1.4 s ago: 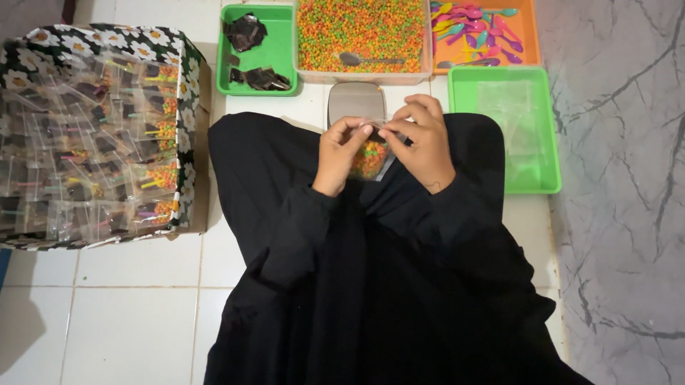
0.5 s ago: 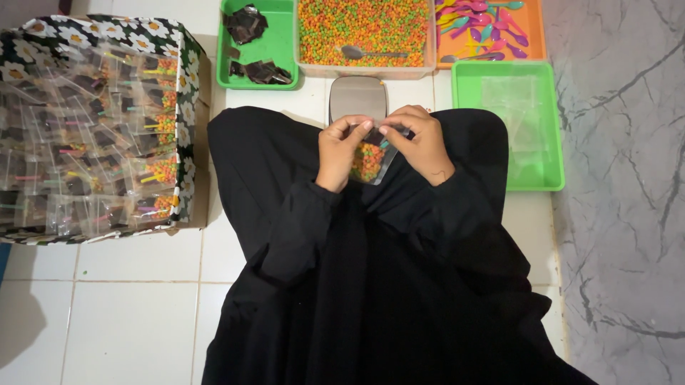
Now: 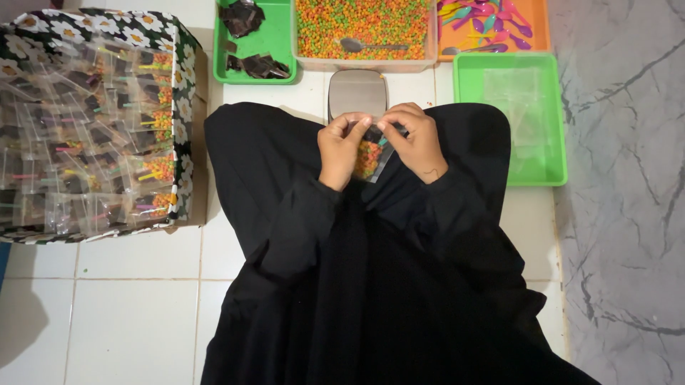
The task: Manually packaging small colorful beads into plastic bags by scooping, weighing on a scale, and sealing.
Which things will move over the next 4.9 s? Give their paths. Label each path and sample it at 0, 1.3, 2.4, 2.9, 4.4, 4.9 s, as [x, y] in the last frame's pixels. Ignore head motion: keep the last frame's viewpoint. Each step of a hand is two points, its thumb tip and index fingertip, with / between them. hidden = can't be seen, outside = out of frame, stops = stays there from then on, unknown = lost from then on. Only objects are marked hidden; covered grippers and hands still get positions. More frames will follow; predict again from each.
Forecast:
clear bag of beads with teal spoon: [370, 153] [372, 152] [323, 106] [225, 90] [161, 104] hidden
left hand: [370, 122]/[368, 117] [373, 124]/[372, 117] [313, 82]/[312, 75] [203, 72]/[198, 70] [186, 112]/[178, 101] [294, 127]/[289, 118]
right hand: [379, 121]/[380, 124] [384, 129]/[385, 125] [393, 91]/[396, 84] [392, 116]/[393, 111] [397, 128]/[399, 121] [393, 129]/[394, 120]

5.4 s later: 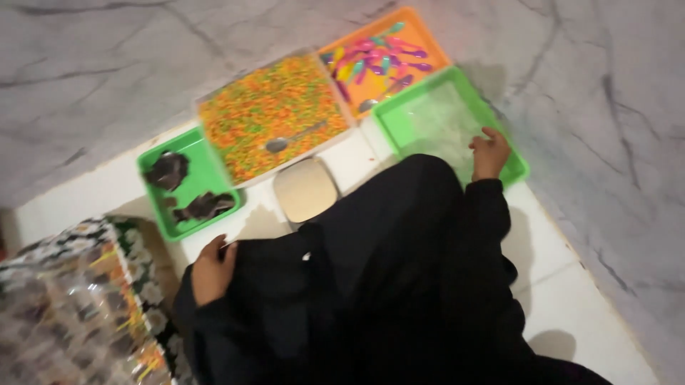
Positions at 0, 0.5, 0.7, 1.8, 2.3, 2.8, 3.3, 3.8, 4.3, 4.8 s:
clear plastic zip bag: hidden [456, 154] [458, 154] [333, 172] [322, 182] [292, 160] [312, 177] [327, 196] [314, 169] [248, 183]
left hand: [235, 244]/[225, 237] [233, 240]/[223, 232] [235, 240]/[224, 232] [286, 209]/[280, 194] [289, 207]/[283, 198] [293, 214]/[287, 189] [319, 216]/[315, 194] [307, 204]/[298, 179] [308, 195]/[282, 156] [268, 193]/[227, 168]
right hand: [477, 139]/[484, 128] [461, 162]/[471, 162] [458, 165]/[468, 162] [364, 141]/[362, 134] [352, 150]/[350, 142] [318, 176]/[329, 148] [323, 187]/[316, 164] [345, 188]/[330, 175] [346, 159]/[339, 146] [359, 88]/[362, 78]

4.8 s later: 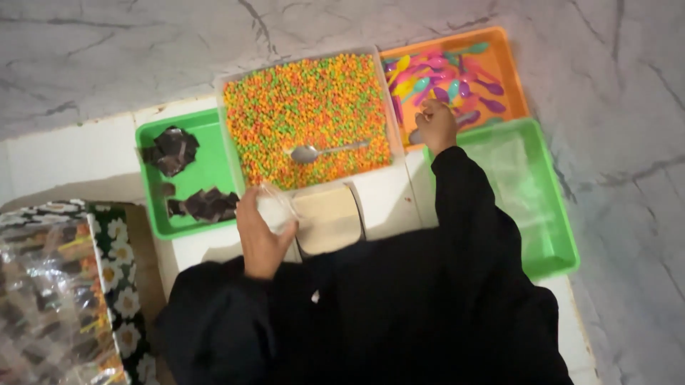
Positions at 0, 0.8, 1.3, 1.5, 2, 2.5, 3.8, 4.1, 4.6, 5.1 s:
clear plastic zip bag: [277, 210] [280, 207] [291, 216] [299, 231] [314, 257] [308, 267] [238, 205] [225, 202] [225, 195] [231, 206]
small yellow plastic spoon: hidden hidden [429, 143] [418, 174] [363, 238] [349, 262] [244, 217] [234, 210] [220, 202] [232, 210]
left hand: [295, 223]/[258, 189] [301, 221]/[259, 186] [300, 235]/[277, 199] [311, 251]/[284, 208] [343, 279]/[296, 226] [337, 291]/[302, 239] [261, 213]/[216, 188] [254, 202]/[194, 179] [253, 199]/[202, 179] [247, 199]/[207, 179]
right hand: [417, 116]/[423, 105] [400, 129]/[399, 124] [417, 143]/[418, 137] [409, 169]/[409, 166] [363, 241]/[364, 233] [349, 256]/[346, 249] [369, 190]/[367, 196] [377, 147]/[376, 156] [360, 126]/[360, 132] [356, 128]/[355, 129]

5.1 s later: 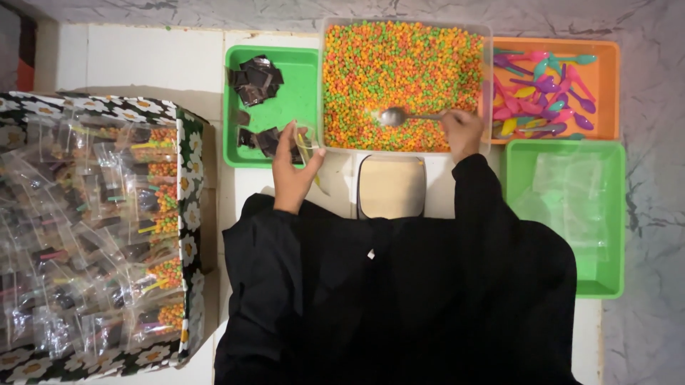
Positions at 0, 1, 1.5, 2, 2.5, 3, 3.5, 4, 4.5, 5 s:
clear plastic zip bag: [308, 156] [349, 120] [358, 112] [344, 105] [343, 108] [351, 114] [346, 108] [329, 106] [340, 112] [361, 118]
small yellow plastic spoon: [308, 160] [342, 125] [339, 119] [336, 111] [336, 113] [331, 112] [325, 112] [320, 111] hidden hidden
metal scooping spoon: [413, 117] [414, 112] [400, 101] [435, 103] [399, 123] [414, 106] [420, 98] [397, 139] [407, 108] [404, 112]
left hand: [326, 154]/[294, 121] [361, 139]/[346, 102] [370, 133]/[349, 91] [361, 118]/[328, 82] [360, 120]/[333, 87] [369, 131]/[347, 95] [366, 121]/[333, 85] [350, 110]/[309, 85] [355, 125]/[332, 96] [375, 133]/[351, 95]
right hand: [442, 116]/[440, 116] [461, 106]/[452, 111] [439, 93]/[433, 94] [454, 108]/[452, 106] [430, 118]/[428, 122] [458, 99]/[455, 104] [465, 101]/[460, 98] [408, 134]/[410, 134] [449, 112]/[444, 114] [444, 113]/[441, 111]

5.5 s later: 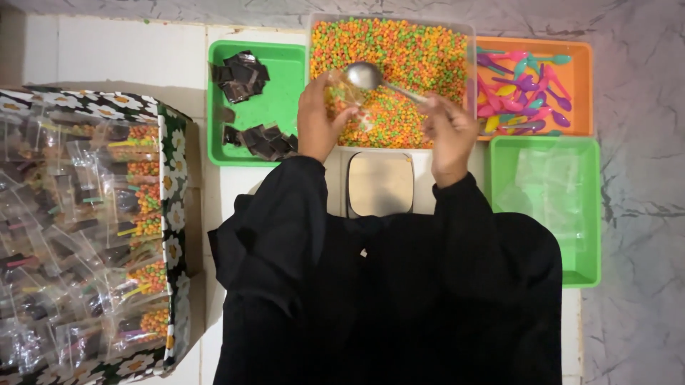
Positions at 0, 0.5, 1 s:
clear plastic zip bag: [342, 98] [308, 94] [336, 110]
metal scooping spoon: [391, 86] [386, 139] [411, 114]
left hand: [360, 113]/[328, 73] [327, 98]/[289, 73] [352, 125]/[325, 89]
right hand: [434, 100]/[430, 94] [411, 141]/[408, 142] [445, 119]/[442, 122]

